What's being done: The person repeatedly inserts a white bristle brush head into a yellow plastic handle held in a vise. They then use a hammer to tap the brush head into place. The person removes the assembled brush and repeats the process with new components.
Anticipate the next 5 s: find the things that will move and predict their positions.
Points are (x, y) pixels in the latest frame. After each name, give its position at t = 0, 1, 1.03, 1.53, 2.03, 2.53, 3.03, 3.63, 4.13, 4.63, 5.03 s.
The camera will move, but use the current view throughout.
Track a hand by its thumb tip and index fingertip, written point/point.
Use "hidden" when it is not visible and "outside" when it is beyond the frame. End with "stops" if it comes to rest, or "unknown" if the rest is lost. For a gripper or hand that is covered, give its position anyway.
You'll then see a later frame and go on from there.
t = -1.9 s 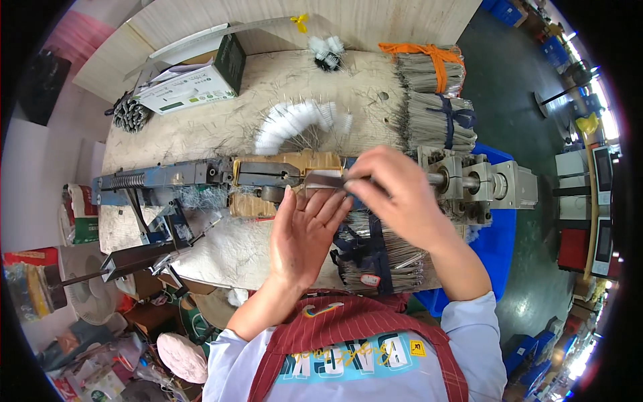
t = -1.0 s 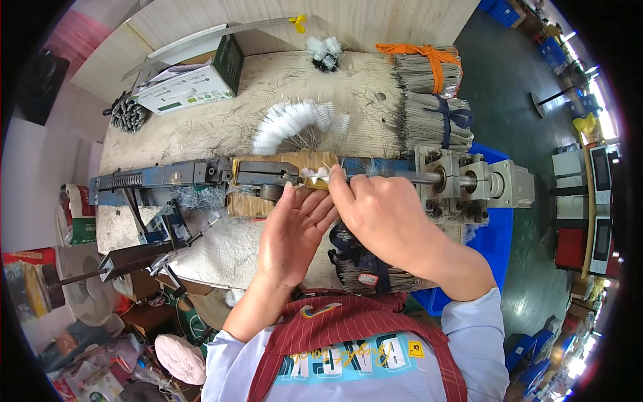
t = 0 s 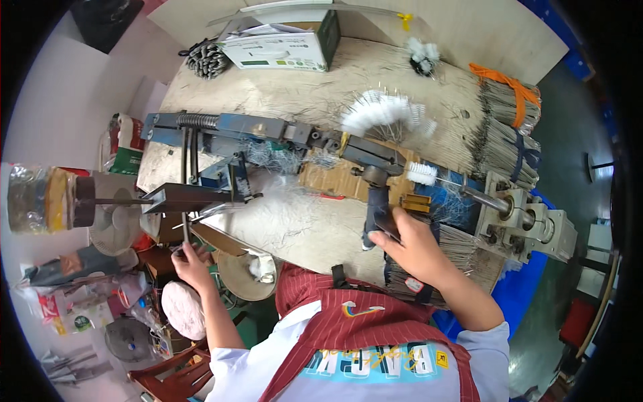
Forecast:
flat metal comb: (387, 223) (436, 179) (438, 174) (421, 123) (481, 224) (513, 279) (467, 226) (390, 159) (382, 161) (379, 156) (363, 223)
white bristle brush: (422, 174) (415, 167) (416, 164) (410, 108) hidden hidden hidden hidden hidden hidden hidden
thin metal wire: hidden hidden hidden hidden hidden (489, 267) (456, 174) hidden hidden hidden (416, 173)
black wrapped clamp handle: (377, 213) (322, 195) (322, 196) (349, 204) (349, 204) (349, 204) (349, 204) (349, 204) (351, 195) (380, 208) (359, 200)
metal bristle feeder lever: (186, 233) (214, 229) stops
left hand: (187, 243)/(190, 246) (297, 201)/(303, 197) (303, 203)/(309, 200) (405, 211)/(416, 197) (392, 197)/(406, 176) (430, 249)/(443, 231) (426, 168)/(418, 163) (338, 190)/(333, 180) (362, 203)/(347, 186) (401, 234)/(389, 244) (368, 233)/(357, 213)
right hand: (372, 237)/(387, 222) (452, 181)/(453, 178) (450, 179)/(452, 177) (432, 139)/(437, 137) (473, 228)/(483, 225) (507, 272)/(511, 264) (474, 178)/(481, 174) (396, 171)/(410, 170) (395, 170)/(401, 169) (395, 170)/(399, 168) (364, 224)/(379, 212)

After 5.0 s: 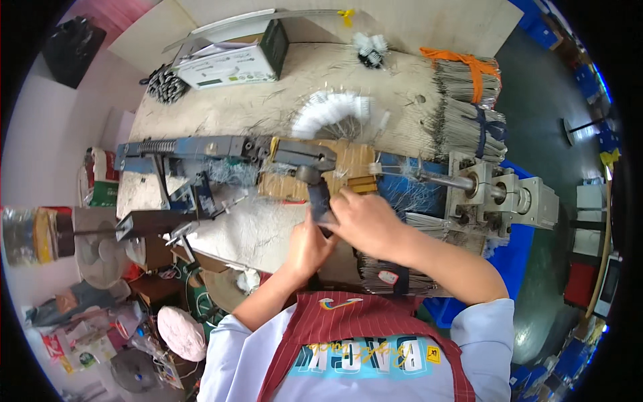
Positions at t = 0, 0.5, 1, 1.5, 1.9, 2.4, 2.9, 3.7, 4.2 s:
flat metal comb: (328, 223) (373, 188) (414, 219) (420, 182) (402, 142) (372, 152) (402, 140) (384, 157) hidden
yellow bristle clip: (362, 185) (364, 197) (397, 222) (403, 175) (393, 150) (378, 169) (363, 159) (362, 159) (355, 171)
white bristle brush: hidden (236, 201) (274, 221) (372, 164) (364, 165) (364, 167) (361, 170) (362, 168) (358, 161)
left hand: (337, 232)/(324, 214) (237, 205)/(247, 210) (274, 224)/(285, 240) (372, 170)/(382, 183) (365, 171)/(379, 185) (363, 173)/(377, 187) (322, 161)/(363, 163) (322, 165)/(364, 165) (328, 163)/(365, 165)
right hand: (329, 224)/(342, 210) (384, 193)/(383, 186) (406, 222)/(404, 212) (425, 185)/(428, 168) (407, 156)/(409, 148) (379, 168)/(388, 162) (418, 157)/(409, 141) (402, 177)/(406, 161) (390, 196)/(381, 160)

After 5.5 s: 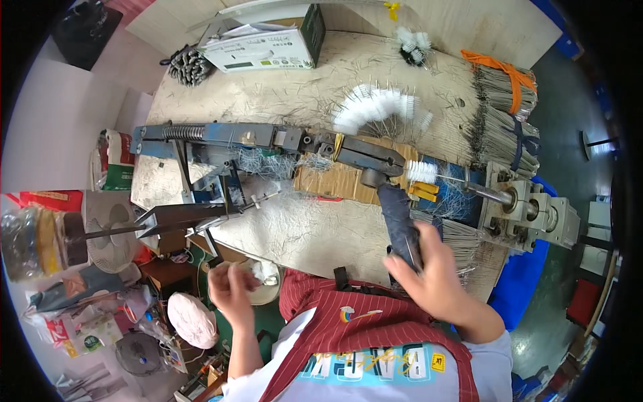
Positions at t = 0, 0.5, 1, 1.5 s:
flat metal comb: (413, 246) (429, 163) (449, 152) (479, 259)
white bristle brush: (421, 172) (417, 150) (423, 114) hidden
black wrapped clamp handle: (399, 223) (309, 199) (345, 203) (345, 203)
left hand: (237, 263)/(232, 262) (282, 207)/(288, 202) (411, 214)/(425, 203) (396, 200)/(409, 181)
right hand: (388, 263)/(406, 231) (448, 164)/(451, 161) (445, 156)/(449, 151) (473, 263)/(480, 260)

